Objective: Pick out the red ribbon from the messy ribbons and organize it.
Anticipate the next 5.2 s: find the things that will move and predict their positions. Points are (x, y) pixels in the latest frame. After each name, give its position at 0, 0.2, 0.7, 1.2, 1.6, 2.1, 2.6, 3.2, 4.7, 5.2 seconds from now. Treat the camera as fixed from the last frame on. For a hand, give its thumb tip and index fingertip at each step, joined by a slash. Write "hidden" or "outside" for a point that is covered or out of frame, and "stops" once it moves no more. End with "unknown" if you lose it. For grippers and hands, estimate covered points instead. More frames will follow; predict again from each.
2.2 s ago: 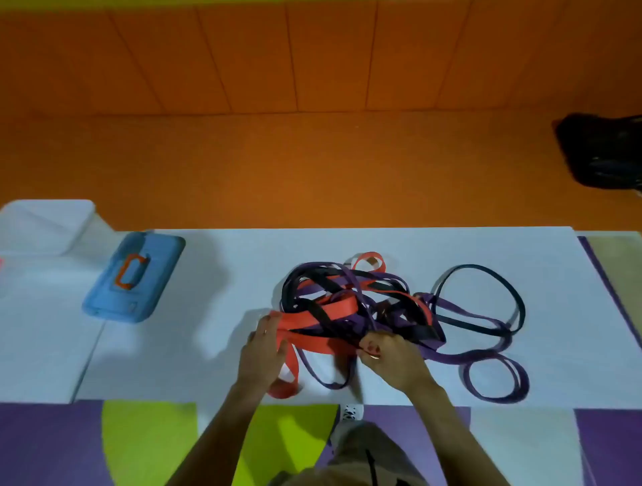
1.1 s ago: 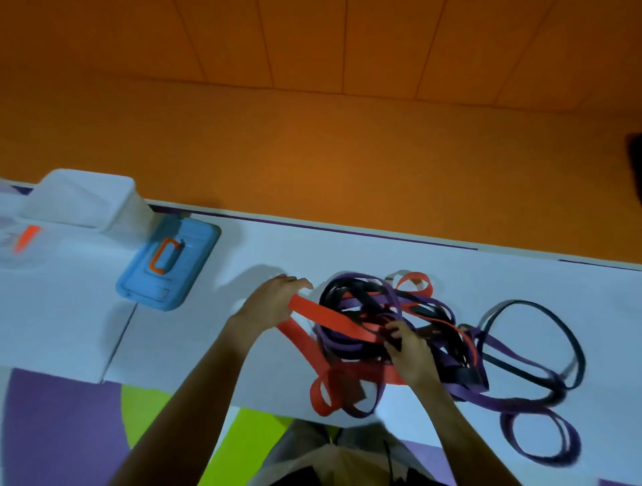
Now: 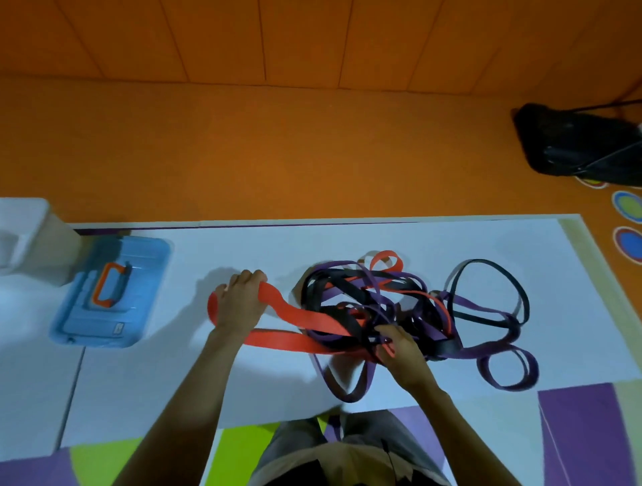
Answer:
red ribbon: (306, 323) (308, 332) (311, 337) (331, 331) (371, 340) stops
tangle of purple and black ribbons: (379, 311) (380, 313) (387, 316) (398, 313) (399, 319) (393, 313) (400, 318) (390, 318) (392, 316) (376, 316)
left hand: (260, 298)/(263, 283) (262, 331)/(279, 290) (359, 348)/(371, 328) (374, 333)/(365, 326) (374, 328)/(375, 307) (439, 357)/(426, 329) (402, 293)/(389, 296) (417, 309)/(397, 305) (397, 353)/(415, 345) unknown
right hand: (381, 346)/(374, 334) (408, 340)/(404, 326) (428, 348)/(423, 324) (434, 292)/(435, 275) (460, 317)/(457, 312) (470, 323)/(460, 309) (454, 353)/(453, 302) (453, 362)/(442, 312) (490, 323)/(460, 291) (496, 335)/(458, 299)

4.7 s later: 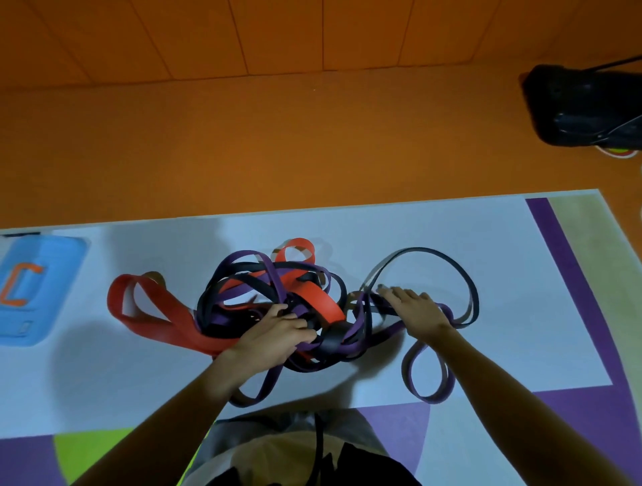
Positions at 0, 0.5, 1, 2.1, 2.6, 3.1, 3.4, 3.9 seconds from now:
red ribbon: (216, 344) (216, 344) (216, 344) (216, 344) (216, 344) (216, 344) (235, 349) (257, 356)
tangle of purple and black ribbons: (293, 313) (292, 312) (300, 315) (292, 316) (278, 309) (277, 311) (277, 313) (264, 307)
right hand: (416, 319)/(382, 283) (423, 332)/(387, 292) (403, 322)/(408, 309) (307, 280)/(316, 281) (323, 241)/(319, 244) (340, 336)/(331, 313) (342, 313)/(340, 297) (339, 304)/(334, 296)

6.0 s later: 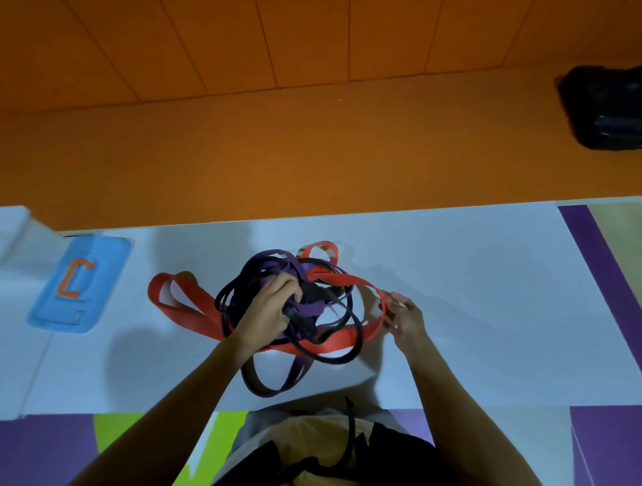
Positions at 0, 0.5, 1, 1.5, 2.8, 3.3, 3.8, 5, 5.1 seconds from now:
red ribbon: (291, 347) (297, 343) (288, 347) (273, 334) (263, 296) (251, 283) (210, 292) (277, 291) (275, 292)
tangle of purple and black ribbons: (284, 306) (280, 296) (274, 298) (254, 299) (254, 299) (251, 298) (250, 298) (287, 294) (286, 292)
left hand: (281, 311)/(295, 301) (295, 283)/(301, 267) (297, 326)/(321, 284) (295, 349)/(294, 332) (206, 324)/(207, 307) unknown
right hand: (386, 304)/(386, 299) (361, 330)/(360, 332) (360, 300)/(351, 300) (355, 286)/(344, 289) (372, 265)/(365, 274) (356, 286)/(355, 291) (375, 299)/(373, 286) (357, 251)/(358, 258) (354, 252)/(353, 257)

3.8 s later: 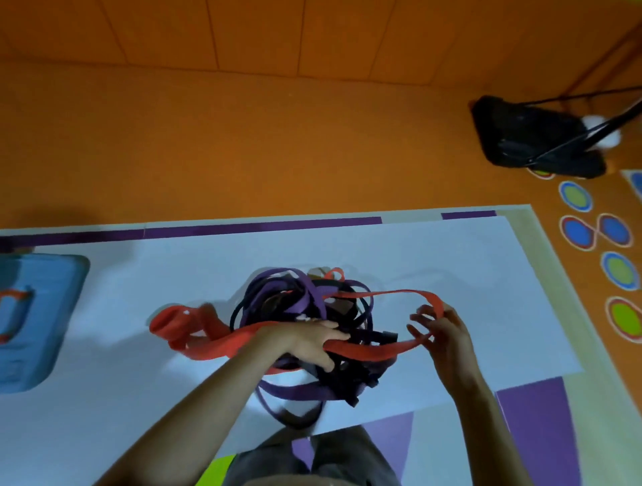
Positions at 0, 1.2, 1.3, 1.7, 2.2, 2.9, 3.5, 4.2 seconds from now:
red ribbon: (336, 348) (331, 354) (332, 355) (326, 362) (319, 370) (304, 404) (309, 410) (317, 407)
tangle of purple and black ribbons: (311, 333) (342, 323) (344, 322) (335, 326) (313, 340) (303, 354) (305, 347) (317, 334)
left hand: (330, 369)/(347, 336) (323, 327)/(320, 321) (322, 325)/(325, 325) (322, 316)/(313, 318) (321, 330)/(311, 311) (318, 312)/(311, 302) (300, 278)/(289, 279) (244, 293)/(217, 294)
right hand: (426, 321)/(424, 308) (388, 270)/(385, 276) (385, 272)/(381, 275) (382, 308)/(386, 315) (362, 324)/(373, 311) (362, 343)/(363, 332) (379, 289)/(380, 294) (401, 259)/(400, 267)

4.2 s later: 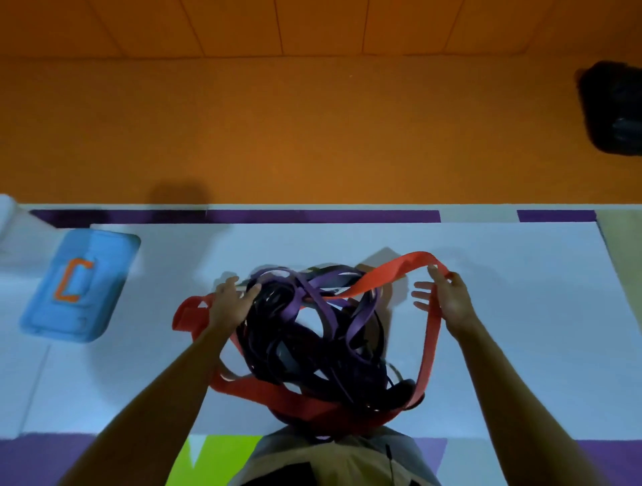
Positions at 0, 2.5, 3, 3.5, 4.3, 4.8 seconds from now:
red ribbon: (316, 410) hidden hidden (272, 423) stops
tangle of purple and black ribbons: (319, 339) (306, 366) (327, 357) (314, 359) (316, 341) (314, 344)
right hand: (430, 267)/(430, 275) (298, 343)/(295, 319) (332, 314)/(338, 299) (279, 328)/(291, 295) (290, 356)/(315, 313) (298, 366)/(311, 350)

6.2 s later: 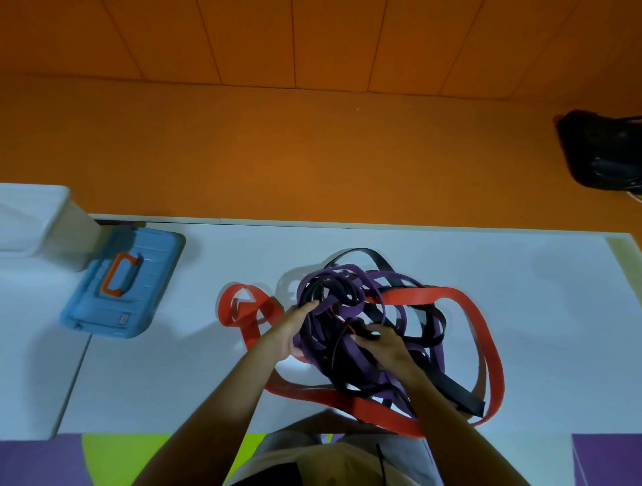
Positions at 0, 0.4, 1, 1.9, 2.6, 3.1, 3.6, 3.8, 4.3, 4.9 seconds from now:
tangle of purple and black ribbons: (361, 333) (365, 334) (362, 336) (362, 335) (365, 335) (367, 334) (366, 345) (360, 350) (368, 348) (367, 338)
left hand: (321, 303)/(321, 314) (357, 329)/(311, 295) (309, 313)/(300, 311) (316, 308)/(311, 306) (311, 314)/(295, 288) (333, 303)/(330, 294) (331, 353)/(336, 317) (324, 361)/(320, 335) (354, 308)/(357, 280) (360, 293)/(361, 245)
right hand: (352, 338)/(358, 331) (348, 346)/(358, 332) (381, 321)/(382, 329) (369, 304)/(375, 309) (391, 310)/(403, 296) (375, 319)/(377, 316) (356, 339)/(350, 276) (378, 341)/(373, 328) (366, 302)/(366, 281) (353, 274)/(364, 282)

